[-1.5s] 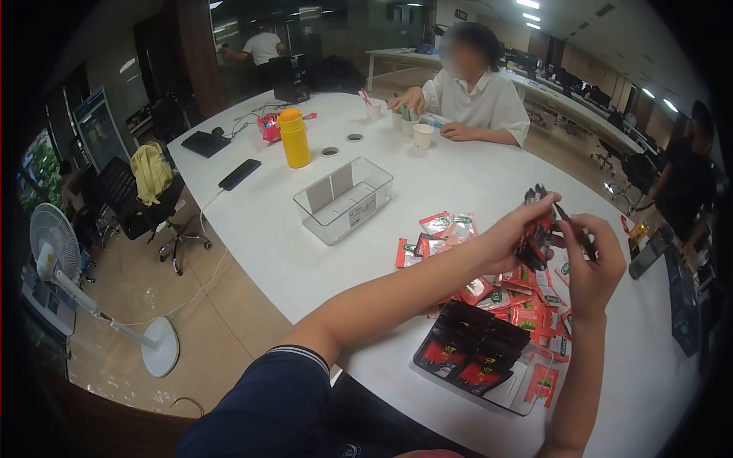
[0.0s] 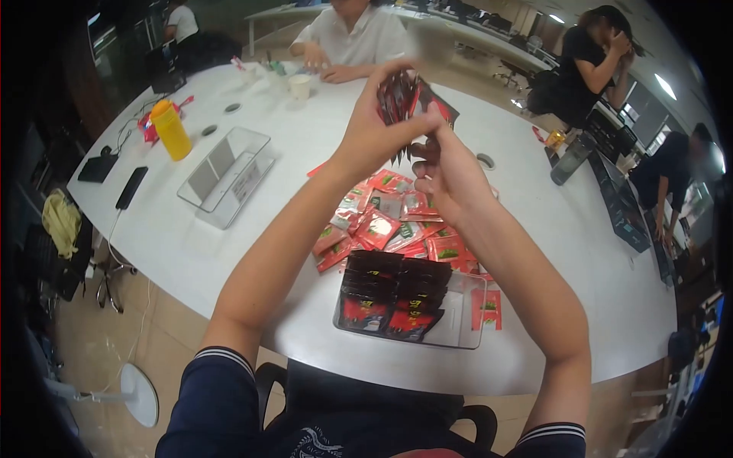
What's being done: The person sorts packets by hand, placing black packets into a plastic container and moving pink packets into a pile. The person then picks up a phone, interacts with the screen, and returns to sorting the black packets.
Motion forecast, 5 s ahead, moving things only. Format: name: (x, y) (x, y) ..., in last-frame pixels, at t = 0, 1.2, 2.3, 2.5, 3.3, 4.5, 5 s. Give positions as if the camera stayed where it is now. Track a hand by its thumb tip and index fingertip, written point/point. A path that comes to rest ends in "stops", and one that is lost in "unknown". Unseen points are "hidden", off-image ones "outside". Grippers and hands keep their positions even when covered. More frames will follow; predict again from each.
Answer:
stack of black coffee packets: (397, 109) (274, 149) (288, 149) (301, 169) (289, 153) (347, 194) (316, 183)
black and red coffee packet: (436, 106) (274, 146) (289, 146) hidden hidden hidden hidden
black and red coffee packet: hidden hidden (327, 103) (316, 161) (293, 154) hidden hidden
left hand: (435, 121)/(418, 66) (265, 126)/(273, 122) (264, 122)/(290, 116) (285, 139)/(320, 141) (283, 130)/(311, 128) (353, 213)/(377, 167) (324, 187)/(343, 160)
right hand: (429, 109)/(416, 130) (336, 190)/(320, 179) (334, 98)/(333, 96) (308, 145)/(301, 135) (309, 188)/(275, 105) (389, 187)/(387, 180) (375, 243)/(356, 219)

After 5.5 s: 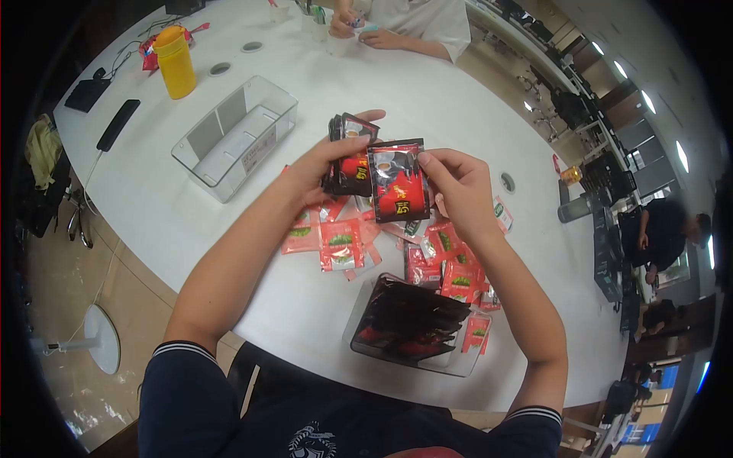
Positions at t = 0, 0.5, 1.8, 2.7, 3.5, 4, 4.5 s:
stack of black coffee packets: (349, 156) (359, 154) (381, 186) (356, 173) (361, 173) (361, 171) (341, 178)
black and red coffee packet: (399, 180) (360, 146) hidden hidden hidden hidden hidden
black and red coffee packet: (420, 267) (420, 267) (398, 186) (351, 162) (356, 165) (355, 164) hidden
black and red coffee packet: hidden hidden hidden hidden hidden (456, 186) (527, 194)
left hand: (368, 141)/(381, 117) (356, 146)/(378, 136) (352, 152)/(408, 162) (348, 129)/(380, 123) (359, 133)/(382, 132) (356, 131)/(380, 130) (345, 132)/(365, 137)
right hand: (421, 158)/(413, 161) (431, 227)/(431, 191) (441, 172)/(426, 167) (526, 258)/(532, 235) (471, 228)/(468, 217) (475, 202)/(472, 203) (529, 216)/(537, 197)

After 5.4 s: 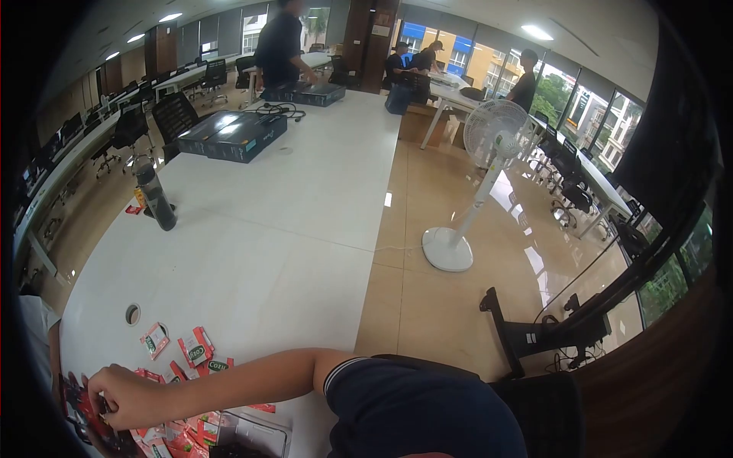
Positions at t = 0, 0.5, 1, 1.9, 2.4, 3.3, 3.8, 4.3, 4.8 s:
stack of black coffee packets: (94, 421) (99, 431) (97, 426) (98, 426) (99, 428) (107, 420) (95, 429) hidden (150, 455)
right hand: (115, 419)/(113, 414) (131, 457)/(102, 427) outside/(109, 425) (136, 457)/(110, 426) (137, 455)/(109, 425) (114, 422)/(86, 383) unknown

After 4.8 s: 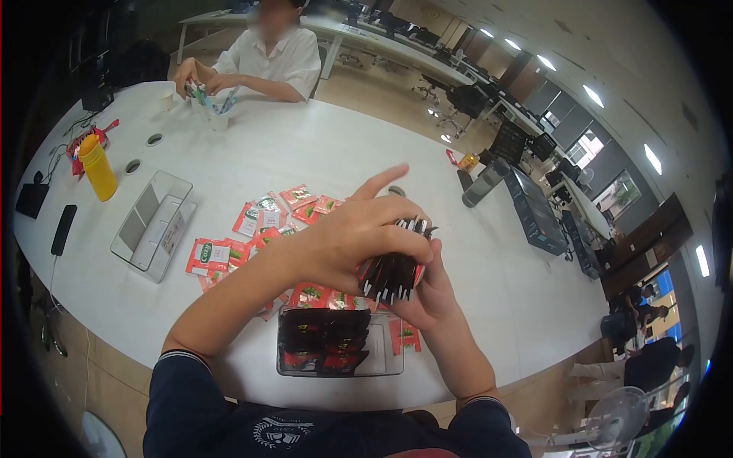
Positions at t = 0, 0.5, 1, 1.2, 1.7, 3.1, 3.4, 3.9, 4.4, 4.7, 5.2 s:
stack of black coffee packets: (395, 263) (397, 266) (413, 267) (445, 286) (402, 337) (383, 340) stops
black and red coffee packet: hidden hidden hidden hidden hidden hidden hidden (452, 261) (411, 336) (399, 353) (387, 359)
left hand: (398, 286)/(424, 255) (401, 291)/(427, 254) (378, 327)/(437, 194) (359, 322)/(415, 167) (347, 370)/(385, 312) (364, 383)/(373, 374) (361, 374)/(371, 363) (380, 349)/(386, 316) (393, 353)/(395, 337) (379, 364)/(391, 344) (363, 376)/(371, 362)
right hand: (439, 234)/(380, 221) (438, 277)/(382, 232) (437, 294)/(382, 236) (456, 315)/(430, 246) (412, 359)/(400, 312) (403, 335)/(400, 320) (404, 336)/(403, 330) (482, 274)/(478, 266) (436, 335)/(430, 317) (418, 355)/(415, 345) (404, 365)/(402, 356)

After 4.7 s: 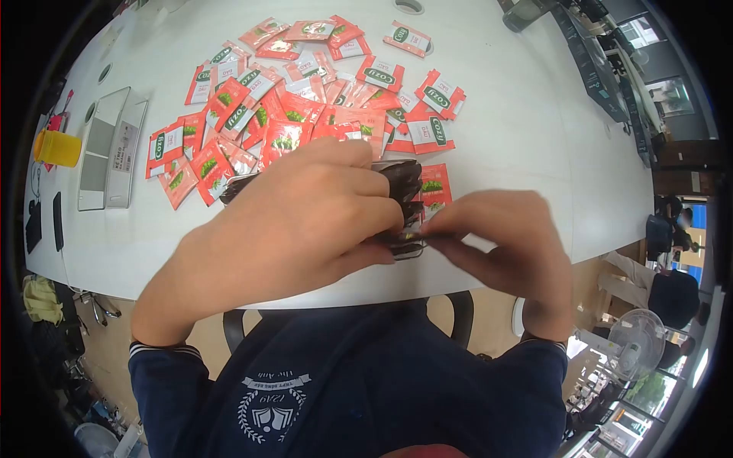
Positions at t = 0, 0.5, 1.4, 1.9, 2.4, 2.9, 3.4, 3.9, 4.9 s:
left hand: (370, 261)/(387, 225) (351, 276)/(358, 257) (332, 246)/(364, 164) (325, 246)/(365, 161) (324, 247)/(367, 160) (391, 411)/(422, 385) (405, 375)/(404, 361) (401, 357)/(403, 351) (400, 344)/(407, 340)
right hand: (439, 242)/(433, 226) (419, 251)/(414, 238) (393, 230)/(391, 161) (378, 227)/(371, 149) (389, 231)/(369, 143) (483, 256)/(497, 228) (404, 371)/(391, 368) (418, 363)/(403, 358) (432, 362)/(410, 358)

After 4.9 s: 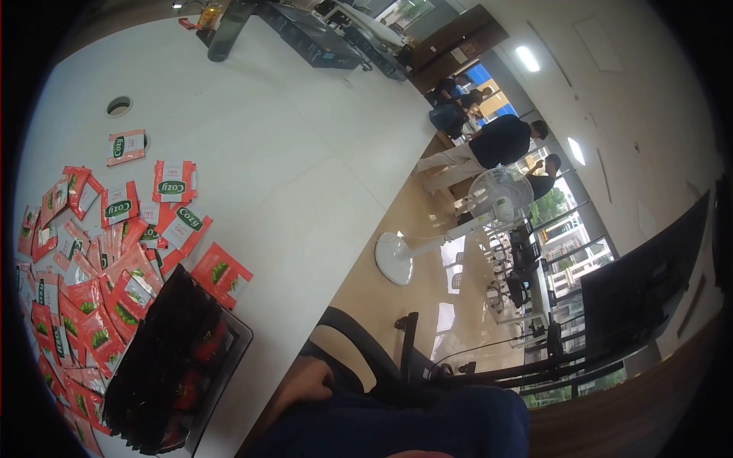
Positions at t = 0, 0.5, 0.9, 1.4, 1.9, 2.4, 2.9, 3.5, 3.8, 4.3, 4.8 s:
black phone with barcode sticker: hidden hidden hidden hidden (360, 381) (379, 386) stops
left hand: (327, 394)/(329, 385) (313, 384)/(305, 385) (263, 422)/(258, 420) (298, 399)/(286, 379) (340, 377)/(332, 359) (346, 387)/(337, 362) (364, 398)/(372, 376) (363, 399)/(366, 378) (364, 400)/(367, 376) (363, 399)/(367, 375) (357, 396)/(364, 374)
right hand: (366, 375)/(349, 388) (365, 380)/(348, 397) (351, 358)/(340, 381) (331, 351)/(342, 371) (362, 392)/(366, 362) (389, 400)/(389, 367) (398, 397)/(397, 370) (397, 400)/(394, 374) (400, 403)/(394, 379) (401, 401)/(398, 379) (404, 395)/(394, 378)

